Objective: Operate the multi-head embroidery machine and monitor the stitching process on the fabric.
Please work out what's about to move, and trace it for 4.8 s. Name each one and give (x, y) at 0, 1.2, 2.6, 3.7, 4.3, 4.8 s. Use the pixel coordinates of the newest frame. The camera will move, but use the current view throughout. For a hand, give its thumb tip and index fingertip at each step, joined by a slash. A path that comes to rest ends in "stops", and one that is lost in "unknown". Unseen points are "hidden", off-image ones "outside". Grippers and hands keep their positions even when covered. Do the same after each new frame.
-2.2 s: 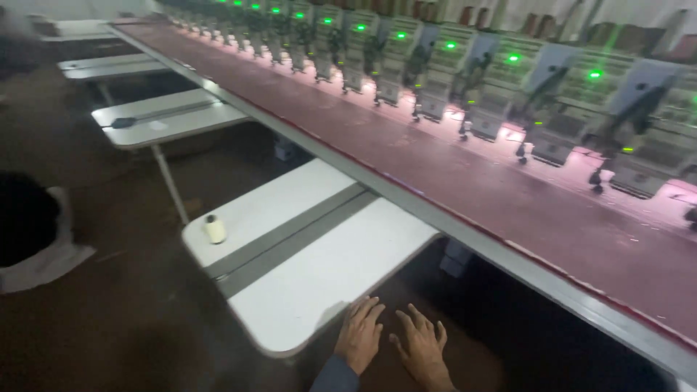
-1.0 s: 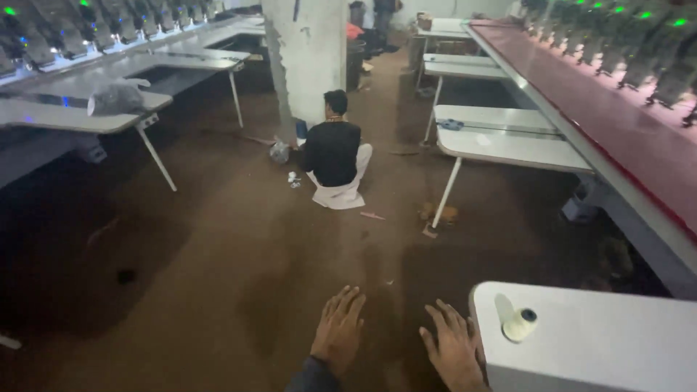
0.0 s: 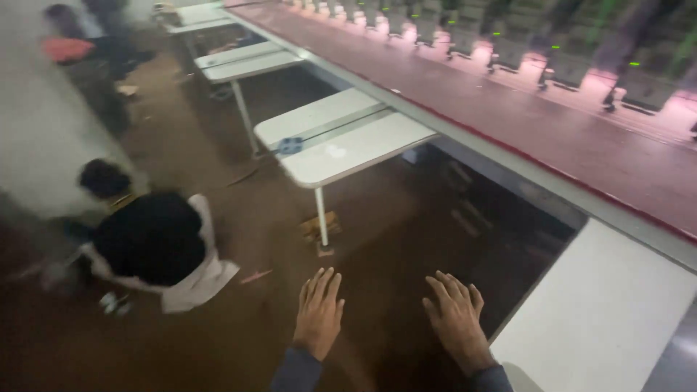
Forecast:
left hand: (344, 299)/(340, 275) (439, 171)/(448, 161) (526, 167)/(536, 159) (617, 221)/(623, 223) (627, 229)/(628, 230) (611, 213)/(612, 216)
right hand: (427, 301)/(429, 279) (491, 196)/(498, 190) (569, 191)/(578, 187) (647, 216)/(648, 217) (645, 219)/(641, 216) (630, 239)/(638, 236)

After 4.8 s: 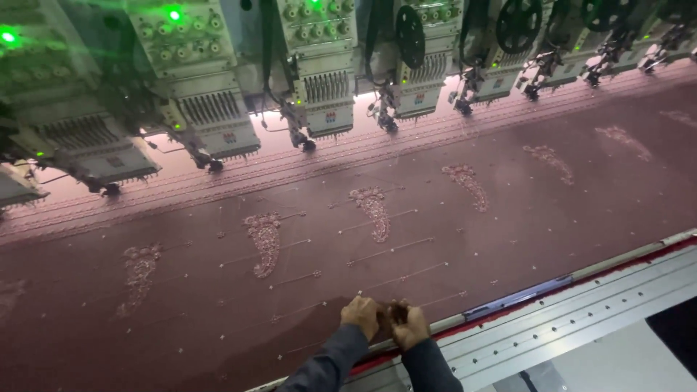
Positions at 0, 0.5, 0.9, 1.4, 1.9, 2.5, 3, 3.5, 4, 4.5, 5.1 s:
bunch of loose pink embroidery threads: (388, 311) (391, 315) (400, 325) (472, 310) (445, 311) (445, 307) (437, 305) (432, 297) (427, 290) (423, 282) (401, 290)
left hand: (371, 316)/(374, 315) (373, 320)/(386, 315) (391, 324)/(398, 324) (411, 314)/(417, 316) (413, 317)/(412, 311) (430, 305)/(424, 306) (413, 299)/(409, 298) (402, 309)/(381, 295) (396, 297)/(390, 292) (402, 312)/(408, 318) (359, 299)/(362, 305)
right hand: (402, 309)/(404, 301) (403, 308)/(405, 300) (416, 323)/(418, 308) (482, 300)/(481, 295) (457, 307)/(455, 298) (451, 291)/(445, 295) (446, 298)/(438, 285) (435, 289)/(426, 281) (420, 290)/(431, 271) (429, 289)/(424, 288) (403, 291)/(396, 289)

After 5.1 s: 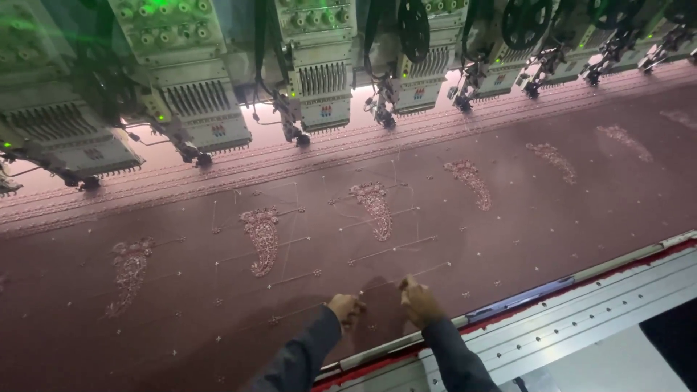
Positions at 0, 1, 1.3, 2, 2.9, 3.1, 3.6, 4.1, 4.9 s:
bunch of loose pink embroidery threads: (403, 290) (369, 288) (375, 291) (411, 301) (420, 260) (417, 262) (405, 289) (426, 262) (416, 253)
left hand: (359, 298)/(363, 304) (369, 295)/(367, 303) (363, 294)/(374, 297) (362, 314)/(366, 312) (388, 278)/(390, 265) (383, 274)/(386, 267) (398, 289)/(399, 285) (391, 248)/(398, 249) (407, 252)/(405, 249)
right hand: (406, 292)/(398, 289) (375, 295)/(375, 287) (381, 293)/(379, 289) (411, 304)/(407, 309) (424, 274)/(421, 262) (426, 275)/(415, 265) (410, 299)/(399, 291) (429, 259)/(425, 256) (419, 250)/(418, 254)

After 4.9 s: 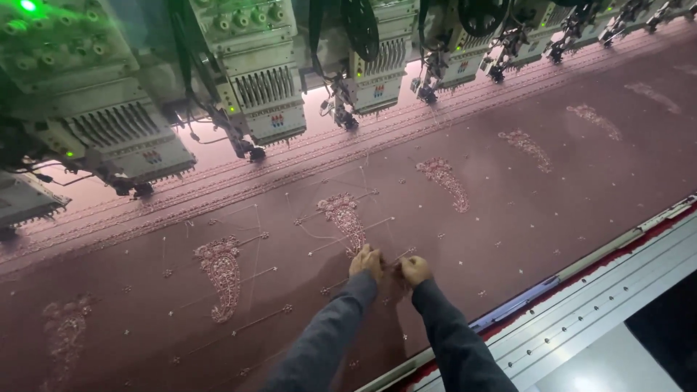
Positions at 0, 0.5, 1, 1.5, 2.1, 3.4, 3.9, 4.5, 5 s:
bunch of loose pink embroidery threads: (394, 265) (408, 279) (421, 303) (399, 289) (368, 257) (430, 258) (423, 275) (386, 274) (356, 283)
left hand: (384, 265)/(381, 262) (393, 272)/(395, 264) (388, 296)/(393, 289) (397, 316)/(401, 314) (374, 246)/(375, 248) (431, 259)/(436, 254) (427, 274)/(429, 268) (366, 278)/(354, 272) (353, 301)/(352, 285)
right hand: (397, 260)/(396, 263) (413, 271)/(405, 263) (419, 295)/(416, 293) (400, 277)/(397, 276) (474, 246)/(468, 238) (424, 261)/(433, 260) (418, 282)/(422, 280) (400, 279)/(394, 275) (367, 301)/(355, 285)

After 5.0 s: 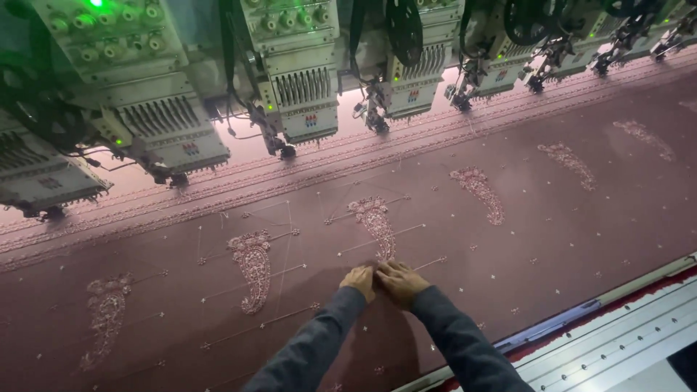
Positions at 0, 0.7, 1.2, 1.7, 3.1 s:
bunch of loose pink embroidery threads: (376, 272) (398, 304) (380, 319) (402, 290) (419, 265)
left hand: (372, 290)/(372, 275) (390, 326)/(393, 311) (374, 325)/(378, 326) (367, 274)/(369, 276) (411, 274)/(413, 266)
right hand: (386, 290)/(375, 273) (405, 316)/(395, 306) (382, 326)/(373, 321) (401, 295)/(400, 291) (424, 276)/(417, 269)

